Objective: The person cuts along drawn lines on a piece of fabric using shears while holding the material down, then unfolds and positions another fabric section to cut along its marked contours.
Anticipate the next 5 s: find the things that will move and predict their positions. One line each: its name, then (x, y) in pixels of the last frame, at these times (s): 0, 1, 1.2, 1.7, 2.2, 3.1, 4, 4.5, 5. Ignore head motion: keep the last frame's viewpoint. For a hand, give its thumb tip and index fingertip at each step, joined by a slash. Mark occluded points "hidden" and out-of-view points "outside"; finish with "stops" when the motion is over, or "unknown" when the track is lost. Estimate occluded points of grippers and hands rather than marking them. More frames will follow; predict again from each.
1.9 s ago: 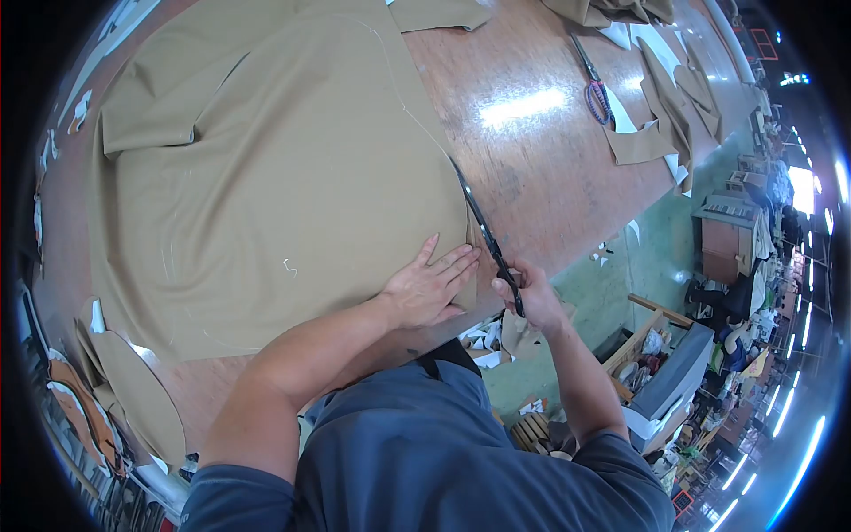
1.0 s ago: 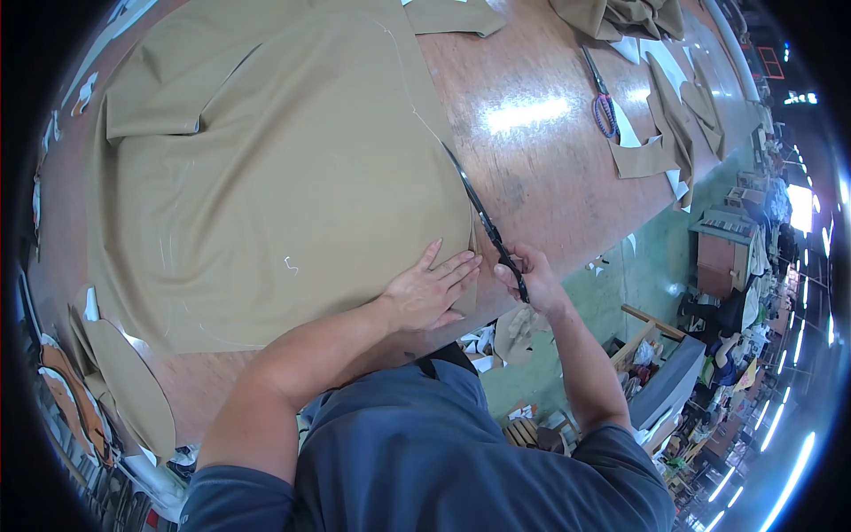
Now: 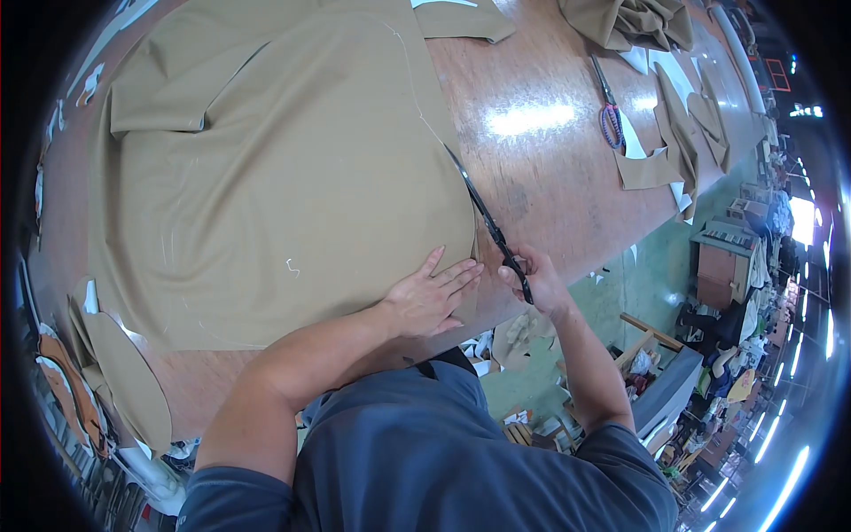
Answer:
black tailor's shears: (493, 230) (495, 220) (492, 216) (492, 217) (487, 205) (476, 191) (459, 184) (449, 186) (450, 209)
right hand: (496, 269)/(498, 258) (501, 259)/(503, 245) (498, 254)/(499, 242) (496, 253)/(498, 246) (492, 242)/(497, 232) (479, 226)/(483, 216) (459, 212)/(461, 211) (447, 214)/(450, 221) (448, 239)/(449, 240)

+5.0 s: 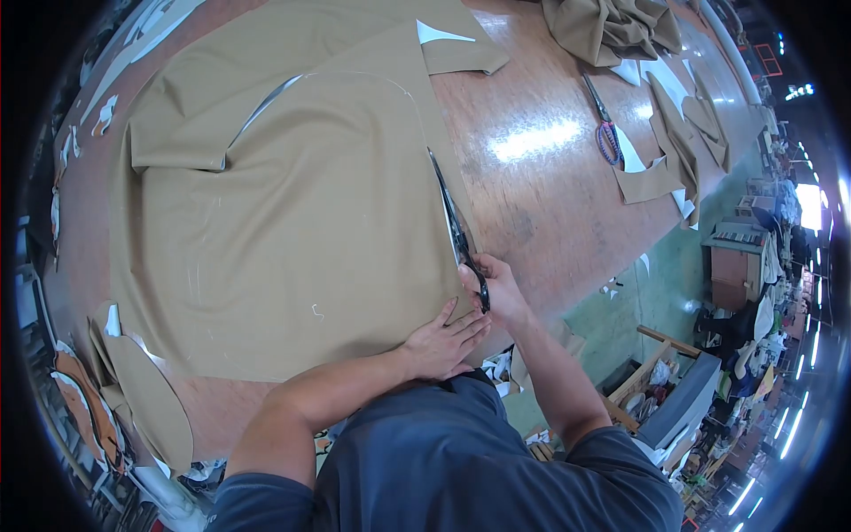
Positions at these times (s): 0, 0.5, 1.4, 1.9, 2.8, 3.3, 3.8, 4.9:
black tailor's shears: (459, 238) (453, 229) (455, 235) (449, 226) (445, 214) (444, 214) (448, 216) (447, 201)
left hand: (470, 371)/(485, 328) (470, 368)/(486, 331) (421, 256)/(421, 212) unknown
right hand: (457, 266)/(459, 267) (450, 256)/(454, 259) (450, 262)/(452, 267) (442, 252)/(446, 256) (437, 238)/(442, 245) (434, 239)/(440, 245) (439, 240)/(445, 247) (438, 225)/(444, 232)

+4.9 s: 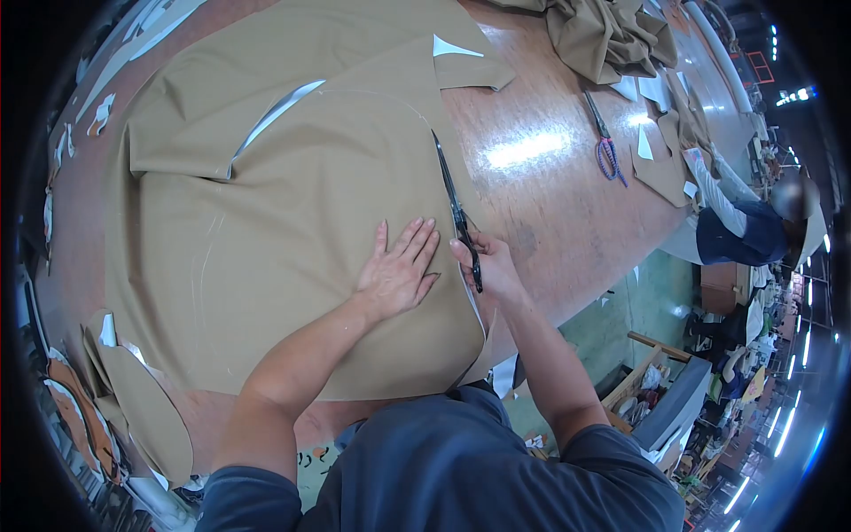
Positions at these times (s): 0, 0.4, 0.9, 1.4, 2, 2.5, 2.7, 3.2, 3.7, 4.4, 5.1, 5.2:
black tailor's shears: (459, 217) (459, 216) (459, 199) (467, 197) (469, 189) (477, 183) (480, 183) (483, 201) (483, 260) (505, 236) stops
large tan fabric sheet with chalk lines: hidden hidden (301, 217) (301, 217) (300, 218) (301, 219) (305, 219) (316, 220) (301, 235) (349, 166) (359, 140) (358, 142)
right hand: (450, 241)/(454, 247) (454, 241)/(457, 247) (453, 221)/(455, 229) (464, 219)/(468, 225) (466, 212)/(471, 216) (478, 210)/(483, 212) (481, 212)/(488, 217) (478, 239)/(494, 240) (468, 291)/(482, 297) (508, 272)/(512, 262) stops

